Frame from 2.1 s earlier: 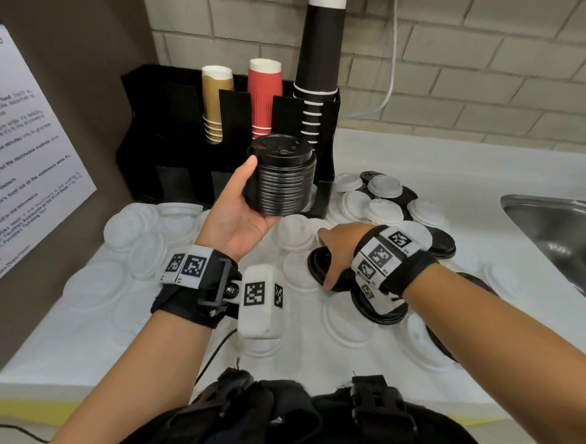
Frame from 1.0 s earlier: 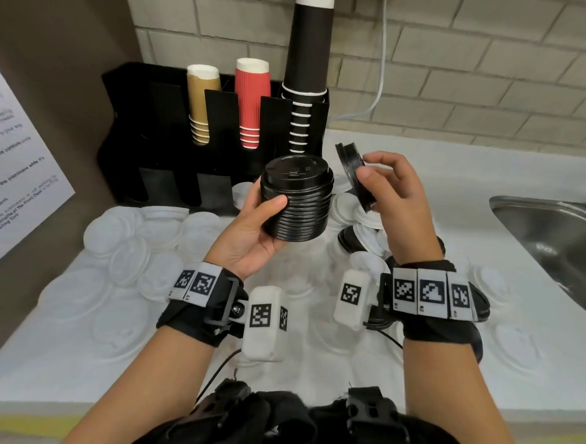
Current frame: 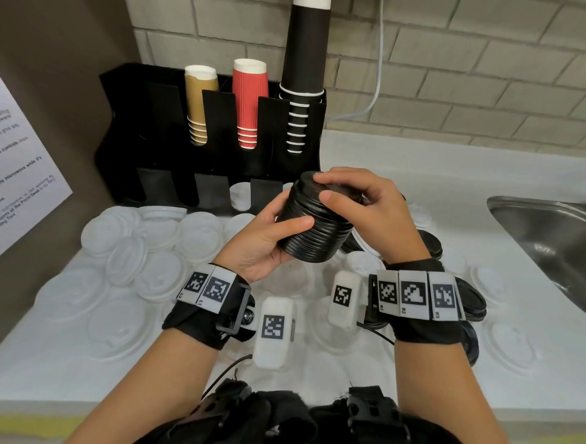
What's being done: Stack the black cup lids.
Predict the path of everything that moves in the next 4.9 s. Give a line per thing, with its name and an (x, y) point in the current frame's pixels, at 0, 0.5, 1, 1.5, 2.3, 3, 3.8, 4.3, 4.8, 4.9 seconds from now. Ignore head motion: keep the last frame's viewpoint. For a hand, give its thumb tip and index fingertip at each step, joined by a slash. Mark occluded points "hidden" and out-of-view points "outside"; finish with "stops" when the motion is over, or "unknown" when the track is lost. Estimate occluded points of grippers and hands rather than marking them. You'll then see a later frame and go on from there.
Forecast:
stack of black cup lids: (314, 224) (313, 217) (308, 217) (275, 191) (274, 198) (286, 202) (315, 213) (313, 197) (332, 196) (335, 198)
black cup lid: (328, 190) (322, 185) (314, 187) hidden hidden hidden hidden hidden hidden hidden
black cup lid: (374, 317) (374, 317) (374, 317) (374, 317) (355, 310) (331, 171) (334, 189) hidden hidden hidden
black cup lid: (468, 342) (468, 342) (468, 342) (468, 342) (468, 342) (468, 342) (468, 342) (468, 342) (448, 332) (456, 327)
small white cup lid: (364, 264) (364, 264) (362, 268) (360, 271) (383, 285) (427, 311) stops
left hand: (310, 218)/(313, 186) (303, 211)/(308, 184) (295, 203)/(304, 185) (259, 185)/(268, 167) (258, 193)/(268, 173) (268, 194)/(279, 175) (300, 206)/(307, 182) (302, 196)/(304, 174) (319, 194)/(323, 172) (323, 195)/(326, 173)
right hand: (323, 195)/(318, 176) (317, 200)/(318, 176) (306, 199)/(300, 176) (351, 295)/(340, 253) (364, 321)/(334, 271) (347, 167)/(338, 132) (322, 189)/(307, 158) (413, 303)/(434, 276) (437, 346)/(431, 287) (450, 345)/(431, 285)

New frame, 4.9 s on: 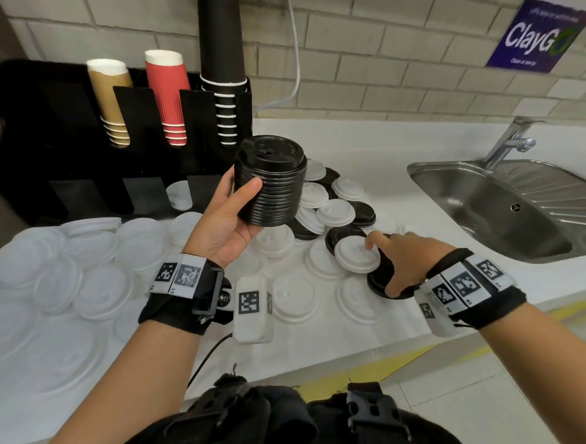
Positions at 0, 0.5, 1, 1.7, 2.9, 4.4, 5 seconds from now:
stack of black cup lids: (271, 181) (274, 180) (285, 193) (241, 173) (252, 173) (288, 188) (269, 181)
black cup lid: (388, 275) (392, 243) (292, 154) hidden hidden hidden hidden
black cup lid: (342, 237) (342, 237) (342, 237) (342, 237) (347, 243) (298, 155) hidden
left hand: (259, 180)/(259, 160) (263, 179)/(262, 157) (275, 188)/(273, 165) (226, 175)/(227, 152) (237, 174)/(238, 151) (276, 184)/(276, 163) (253, 182)/(255, 160)
right hand: (388, 292)/(368, 246) (391, 259)/(365, 216) (303, 154)/(281, 130) (313, 224)/(321, 206) (334, 253)/(347, 222) (303, 139)/(301, 108) (374, 255)/(378, 233)

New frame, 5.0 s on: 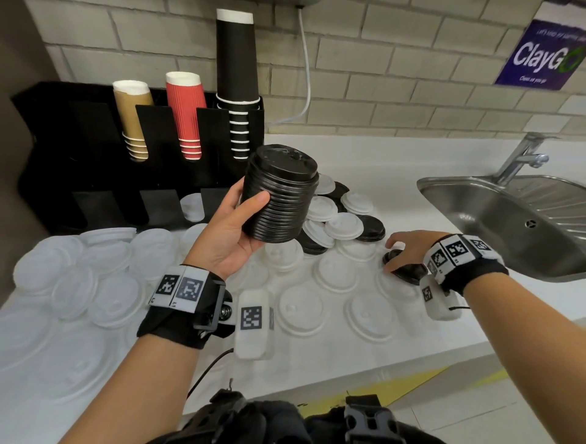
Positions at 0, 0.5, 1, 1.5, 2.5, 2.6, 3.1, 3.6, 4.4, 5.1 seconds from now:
stack of black cup lids: (279, 194) (285, 196) (297, 203) (297, 200) (245, 178) (244, 178) (237, 182) (226, 174) (217, 191) (229, 182)
black cup lid: (405, 265) (375, 207) (319, 162) (310, 161) hidden hidden hidden hidden hidden hidden
black cup lid: (311, 244) (311, 244) (311, 244) (311, 244) (304, 239) (305, 240) (303, 242) (287, 187) (228, 155) (231, 145)
left hand: (265, 195)/(266, 174) (270, 198)/(271, 176) (286, 202)/(283, 178) (282, 200)/(282, 176) (231, 183)/(228, 164) (231, 182)/(228, 163) (221, 187)/(221, 168) (210, 180)/(212, 161) (199, 194)/(205, 170) (212, 181)/(216, 163)
right hand: (383, 269)/(387, 248) (363, 196)/(360, 184) (301, 154)/(299, 131) (286, 163)/(279, 137) (314, 252)/(292, 225) (315, 252)/(291, 229) (308, 255)/(285, 227) (279, 190)/(285, 167) (226, 156)/(204, 132) (228, 152)/(211, 127)

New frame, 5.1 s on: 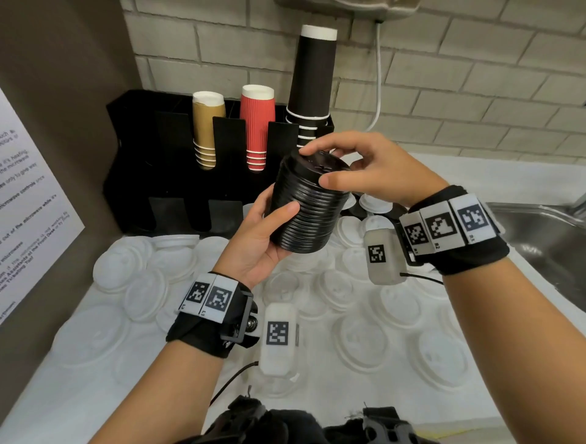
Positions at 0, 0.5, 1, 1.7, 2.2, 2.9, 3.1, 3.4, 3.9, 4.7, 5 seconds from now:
stack of black cup lids: (308, 204) (292, 180) (292, 183) (304, 184) (336, 203) (353, 216) (352, 211) (335, 195) (322, 189) (307, 187) (309, 186)
black cup lid: hidden hidden (389, 237) (385, 214) (389, 156) (374, 180) (368, 176) hidden hidden hidden hidden
black cup lid: hidden hidden hidden hidden hidden hidden hidden (446, 258) (446, 258) (429, 255) (429, 259)
large white cup lid: (440, 358) (440, 358) (440, 358) (440, 358) (440, 358) (440, 358) (440, 358) (440, 358) (433, 343) (347, 272) (347, 272)
left hand: (297, 204)/(292, 182) (280, 189)/(276, 169) (282, 190)/(274, 171) (293, 192)/(287, 171) (326, 209)/(315, 186) (347, 221)/(334, 196) (343, 217)/(333, 195) (323, 202)/(323, 183) (309, 194)/(311, 175) (294, 190)/(295, 172) (297, 192)/(296, 172)
right hand: (317, 177)/(302, 150) (362, 219)/(358, 215) (387, 211)/(385, 213) (381, 227)/(375, 199) (395, 163)/(381, 125) (374, 189)/(352, 153) (382, 183)/(380, 127) (453, 388)/(424, 316) (443, 387)/(409, 321) (426, 258)/(416, 233) (427, 269)/(401, 245)

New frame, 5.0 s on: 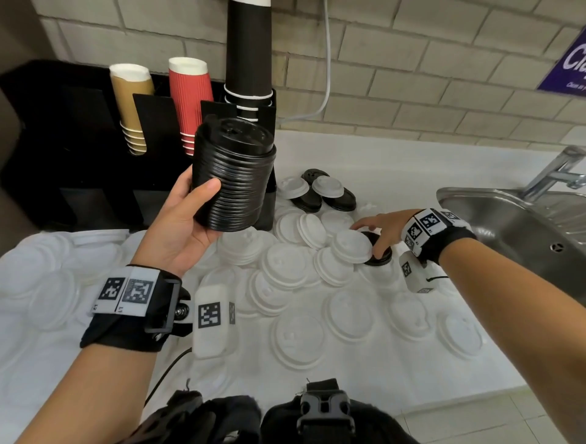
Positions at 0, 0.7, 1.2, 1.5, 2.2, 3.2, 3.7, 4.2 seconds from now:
stack of black cup lids: (233, 174) (262, 178) (283, 188) (286, 190) (282, 177) (241, 161) (242, 163) (260, 173)
black cup lid: (375, 248) (388, 229) (320, 140) (306, 150) (298, 139) hidden hidden hidden
black cup lid: (341, 200) (341, 200) (341, 200) (341, 200) (341, 200) (339, 195) (338, 174) (280, 120)
left hand: (215, 181)/(219, 159) (245, 185)/(244, 161) (270, 195)/(266, 170) (274, 197)/(269, 171) (269, 186)/(262, 164) (226, 170)/(219, 148) (228, 173)/(219, 151) (245, 183)/(237, 158)
right hand: (374, 257)/(352, 233) (377, 239)/(361, 202) (328, 144)/(299, 113) (310, 159)/(277, 127) (310, 117)/(296, 93) (320, 192)/(324, 191) (330, 160)/(338, 157) (286, 125)/(277, 94)

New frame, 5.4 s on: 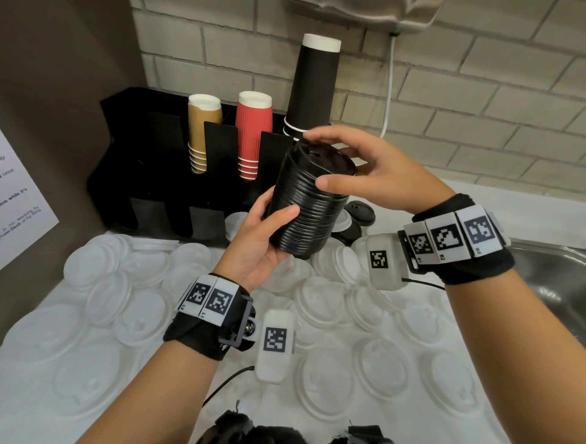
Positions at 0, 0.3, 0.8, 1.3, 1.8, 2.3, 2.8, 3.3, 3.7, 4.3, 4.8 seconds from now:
stack of black cup lids: (309, 200) (295, 188) (283, 182) (277, 185) (290, 188) (300, 196) (296, 191) (276, 164) (274, 167) (266, 168) (268, 189)
black cup lid: (325, 158) (303, 150) hidden hidden hidden hidden hidden hidden hidden hidden hidden
black cup lid: (348, 232) (348, 232) (337, 224) (345, 220) (356, 142) (317, 152) (309, 151) hidden hidden hidden hidden
black cup lid: (360, 213) (360, 213) (360, 213) (360, 213) (360, 213) (360, 213) (360, 213) (354, 211) (351, 216) (357, 212) (348, 146)
left hand: (296, 207)/(290, 185) (279, 201)/(276, 179) (267, 197)/(262, 174) (261, 198)/(255, 176) (277, 200)/(270, 177) (287, 206)/(279, 182) (280, 201)/(274, 181) (258, 181)/(253, 162) (258, 185)/(252, 164) (249, 185)/(242, 165) (251, 207)/(248, 182)
right hand: (317, 176)/(305, 134) (350, 189)/(351, 197) (331, 236)/(343, 216) (339, 229)/(342, 199) (363, 148)/(360, 119) (328, 162)/(307, 132) (334, 128)/(327, 114) (354, 222)/(363, 212) (344, 229)/(358, 215) (351, 210)/(353, 198) (356, 129)/(357, 126)

